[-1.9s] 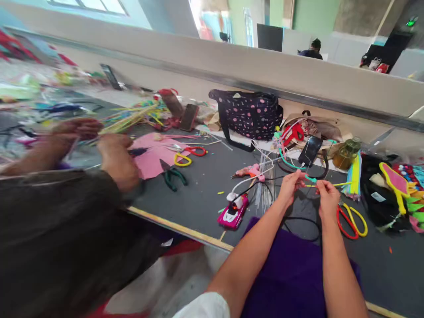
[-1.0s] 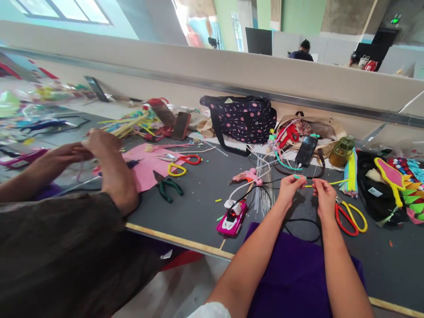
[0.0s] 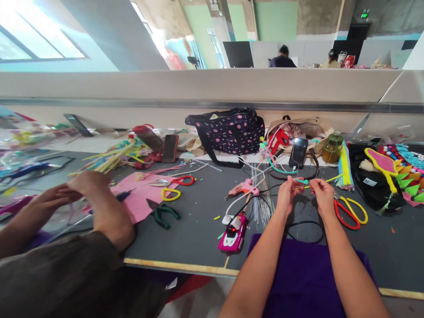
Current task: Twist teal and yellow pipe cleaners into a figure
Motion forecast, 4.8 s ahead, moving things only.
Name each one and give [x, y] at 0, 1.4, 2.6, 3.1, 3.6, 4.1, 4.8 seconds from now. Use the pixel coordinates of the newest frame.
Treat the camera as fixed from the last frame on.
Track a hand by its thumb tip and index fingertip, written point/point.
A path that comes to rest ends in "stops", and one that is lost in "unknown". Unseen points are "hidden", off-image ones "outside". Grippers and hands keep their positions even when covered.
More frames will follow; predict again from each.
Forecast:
thin wire frame with teal-wrapped ends: [299, 170] [286, 163] [284, 164] [285, 164] stops
left hand: [292, 176]/[303, 180] [288, 177]/[289, 176] [286, 177]/[287, 175] [287, 176]/[288, 175] [290, 177]/[291, 176] stops
right hand: [312, 181]/[311, 183] [325, 180]/[325, 181] [346, 183]/[347, 181] [350, 184]/[353, 182] [346, 186]/[346, 187] stops

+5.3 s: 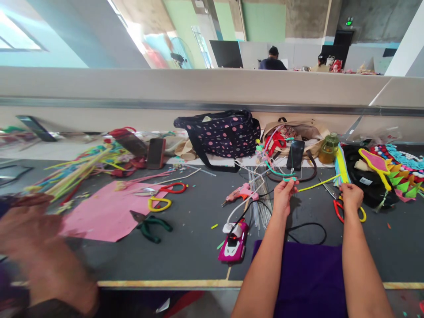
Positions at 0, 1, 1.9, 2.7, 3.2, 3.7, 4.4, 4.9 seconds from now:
thin wire frame with teal-wrapped ends: [290, 167] [291, 167] [291, 167] [291, 167] [295, 168] [303, 171] [324, 178] [334, 182]
left hand: [295, 181]/[295, 179] [295, 181]/[296, 179] [296, 181]/[297, 179] [296, 181]/[297, 180] [298, 182]/[299, 181] [307, 185]/[310, 185] [325, 191]/[327, 191] [332, 182]/[331, 184]
right hand: [344, 185]/[342, 187] [350, 184]/[351, 184] [346, 186]/[347, 185] [344, 187]/[344, 188] [337, 191]/[339, 194] [333, 194]/[336, 200] [329, 194]/[330, 200] [337, 187]/[336, 191]

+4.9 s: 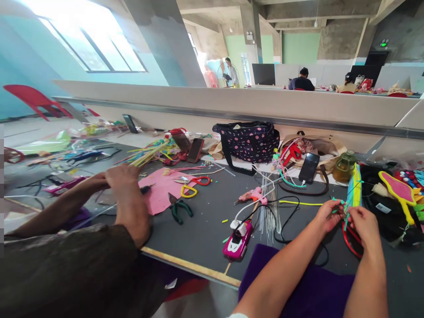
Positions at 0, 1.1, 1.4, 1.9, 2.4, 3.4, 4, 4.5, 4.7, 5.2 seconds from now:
thin wire frame with teal-wrapped ends: [344, 201] [325, 177] [327, 181] [311, 183] stops
long teal pipe cleaner: [349, 201] [350, 174] [376, 192] [366, 199] stops
left hand: [342, 201]/[341, 204] [315, 204]/[317, 205] [323, 201]/[324, 201] [312, 197]/[314, 199] [316, 201]/[316, 202] [315, 204]/[315, 201] [315, 205]/[317, 199] stops
right hand: [348, 208]/[347, 212] [325, 215]/[319, 197] [331, 198]/[331, 199] [336, 198]/[334, 200] [324, 199]/[324, 199] stops

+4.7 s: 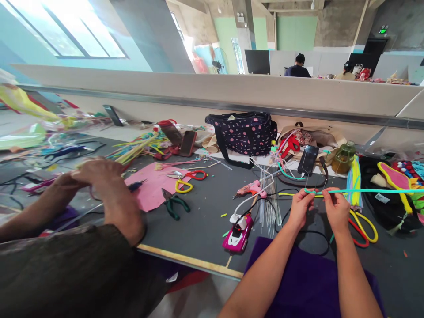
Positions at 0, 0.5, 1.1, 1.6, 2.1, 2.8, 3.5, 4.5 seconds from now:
long teal pipe cleaner: [368, 191] [369, 191] [370, 188] [370, 183] [369, 192] [369, 200] [370, 203] [369, 188]
right hand: [325, 192]/[324, 194] [325, 192]/[325, 194] [327, 191]/[327, 191] [327, 192]/[327, 190] [334, 190]/[333, 191] [326, 190]/[327, 192] [330, 190]/[331, 192] [325, 192]/[326, 191]

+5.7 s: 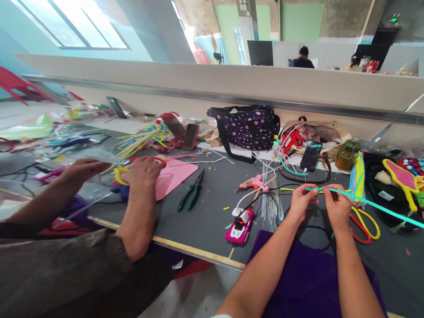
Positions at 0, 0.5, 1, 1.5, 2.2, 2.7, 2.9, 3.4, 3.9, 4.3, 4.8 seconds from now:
long teal pipe cleaner: [372, 204] [367, 208] [365, 208] [366, 197] [369, 198] [367, 222] [368, 225] [368, 225] [368, 221] [366, 225] [367, 218]

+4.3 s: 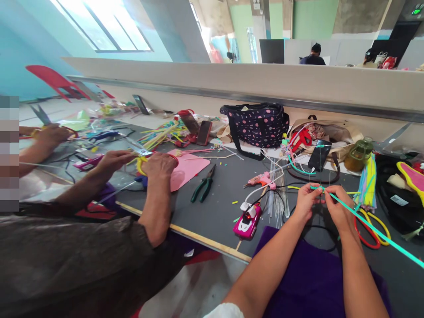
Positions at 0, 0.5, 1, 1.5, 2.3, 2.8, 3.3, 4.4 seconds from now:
long teal pipe cleaner: [376, 229] [377, 222] [359, 191] [378, 202] [368, 193] [363, 186] [367, 183] [354, 181]
right hand: [327, 193]/[325, 193] [327, 190]/[327, 191] [328, 188]/[325, 197] [329, 195]/[328, 185] [327, 192]/[324, 186] [328, 192]/[325, 188] [329, 191]/[327, 190] [330, 191]/[332, 189]

